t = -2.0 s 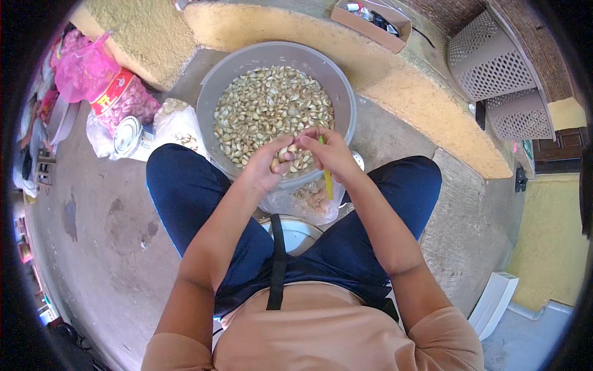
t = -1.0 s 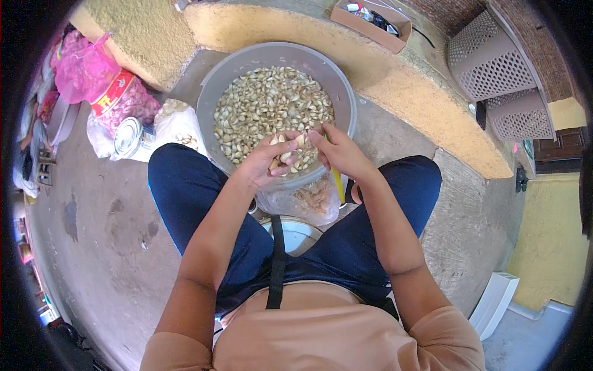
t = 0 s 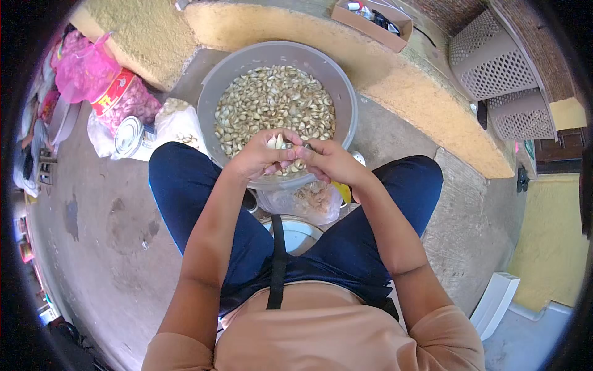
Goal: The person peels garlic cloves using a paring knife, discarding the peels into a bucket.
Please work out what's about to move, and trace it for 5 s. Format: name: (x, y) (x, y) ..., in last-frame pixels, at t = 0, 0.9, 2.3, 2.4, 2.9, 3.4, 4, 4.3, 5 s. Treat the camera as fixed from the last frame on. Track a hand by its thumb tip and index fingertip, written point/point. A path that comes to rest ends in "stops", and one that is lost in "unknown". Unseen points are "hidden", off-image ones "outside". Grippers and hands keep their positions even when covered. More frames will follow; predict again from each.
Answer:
paring knife with yellow-green handle: (334, 178) (330, 157) (337, 156) (335, 155) (334, 161) (334, 164) (329, 166) (329, 166) (334, 169)
garlic clove: (296, 148) (305, 142) (306, 137) (307, 137) (305, 141) (307, 139) (303, 138) (303, 139) hidden
left hand: (295, 154)/(295, 144) (303, 143)/(305, 142) (300, 139)/(302, 142) (302, 143)/(303, 146) (297, 147)/(295, 148) (296, 139)/(295, 142) (299, 145)/(297, 145) (298, 146)/(297, 147) (287, 135)/(287, 135)
right hand: (298, 150)/(298, 162) (306, 142)/(311, 147) (310, 139)/(313, 133) (309, 140)/(312, 132) (308, 145)/(309, 140) (312, 139)/(306, 137) (311, 135)/(309, 133) (302, 146)/(304, 141) (306, 152)/(310, 147)

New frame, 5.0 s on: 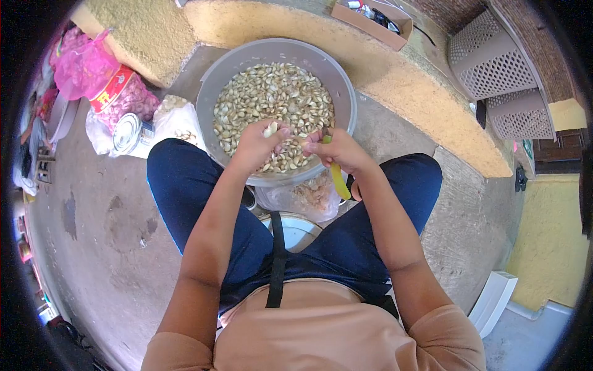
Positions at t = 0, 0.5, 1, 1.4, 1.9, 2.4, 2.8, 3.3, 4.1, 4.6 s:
paring knife with yellow-green handle: (334, 165) (349, 156) (342, 148) (342, 152) (341, 158) (339, 166) (336, 157) (331, 162) (339, 168) (336, 163)
handful of garlic cloves: (271, 133) (298, 157) hidden hidden hidden (282, 151) (275, 147) (276, 136) (281, 140) (282, 141)
left hand: (288, 130)/(287, 131) (309, 163)/(305, 165) (310, 188)/(310, 184) (308, 193)/(306, 190) (298, 173)/(299, 170) (296, 136)/(297, 138) (292, 132)/(298, 124) (297, 134)/(296, 129) (300, 143)/(303, 135) (299, 139)/(300, 133)
right hand: (306, 148)/(309, 144) (322, 134)/(324, 133) (322, 146)/(329, 143) (285, 147)/(294, 145) (245, 125)/(257, 122) (303, 147)/(304, 142) (313, 131)/(313, 132) (309, 131)/(308, 138) (306, 136)/(313, 150) (306, 131)/(316, 148)

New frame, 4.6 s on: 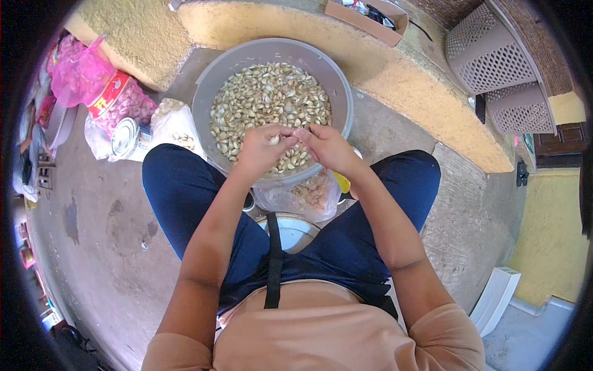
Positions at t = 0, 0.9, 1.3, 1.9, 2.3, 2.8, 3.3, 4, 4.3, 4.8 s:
paring knife with yellow-green handle: (330, 163) (323, 155) (332, 161) (317, 148) (318, 153) (341, 153) (359, 173) (327, 169) (321, 176) (324, 179)
handful of garlic cloves: (274, 142) (271, 146) (273, 147) (278, 142) (279, 144) (282, 152) (277, 149) (274, 144) (276, 148) (269, 165)
garlic clove: (296, 134) (283, 128) (287, 127) (294, 131) (294, 137) (294, 139) (290, 135) hidden hidden hidden
left hand: (292, 140)/(292, 134) (277, 125)/(283, 130) (280, 124)/(285, 130) (294, 133)/(297, 133) (293, 137)/(295, 142) (294, 139)/(301, 144) (285, 134)/(296, 132) (292, 148)/(291, 144) (291, 154)/(287, 148) (270, 185)/(263, 186)
right hand: (298, 132)/(309, 148) (294, 143)/(309, 145) (295, 139)/(307, 134) (296, 143)/(304, 138) (298, 149)/(300, 144) (310, 132)/(313, 130) (324, 176)/(324, 174) (297, 139)/(295, 143) (294, 147)/(293, 148) (298, 158)/(305, 156)

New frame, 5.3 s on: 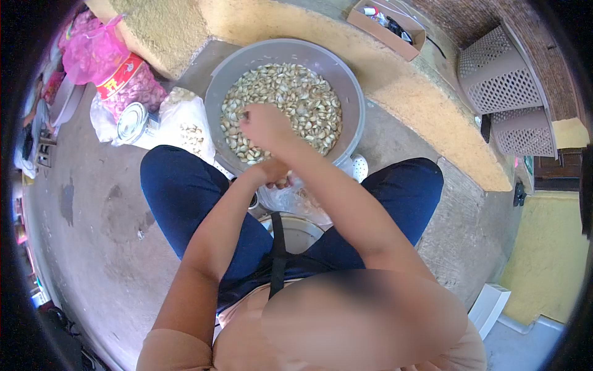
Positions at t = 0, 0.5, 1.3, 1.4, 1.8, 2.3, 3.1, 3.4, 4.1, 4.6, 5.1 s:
paring knife with yellow-green handle: (342, 187) (346, 191) (348, 185) (348, 188) (342, 174) (331, 159) (324, 160) (319, 157) (335, 171) (330, 166) (333, 180)
handful of garlic cloves: (276, 181) (297, 177) (293, 160) (292, 160) (290, 160) (293, 167) (293, 172) (296, 170) (296, 175) (291, 170) (289, 160)
garlic clove: hidden (305, 167) (308, 143) (307, 143) (306, 142) (311, 149) (306, 149) (310, 141) (308, 153) stops
left hand: (286, 181)/(290, 184) (311, 148)/(320, 162) (303, 135)/(306, 145) (302, 135)/(306, 146) (300, 133)/(306, 145) (307, 138)/(305, 149) (301, 140)/(306, 150) (299, 135)/(308, 139) (302, 145)/(308, 157) (304, 154)/(307, 158) (305, 155)/(303, 157)
right hand: (244, 124)/(252, 120) (310, 168)/(310, 163) (325, 158)/(327, 155) (324, 164)/(325, 160) (316, 157)/(327, 150) (308, 156)/(324, 155) (306, 154)/(316, 160) (301, 156)/(313, 153) (311, 160)/(309, 145) (309, 157)/(310, 144) (311, 152)/(312, 151)

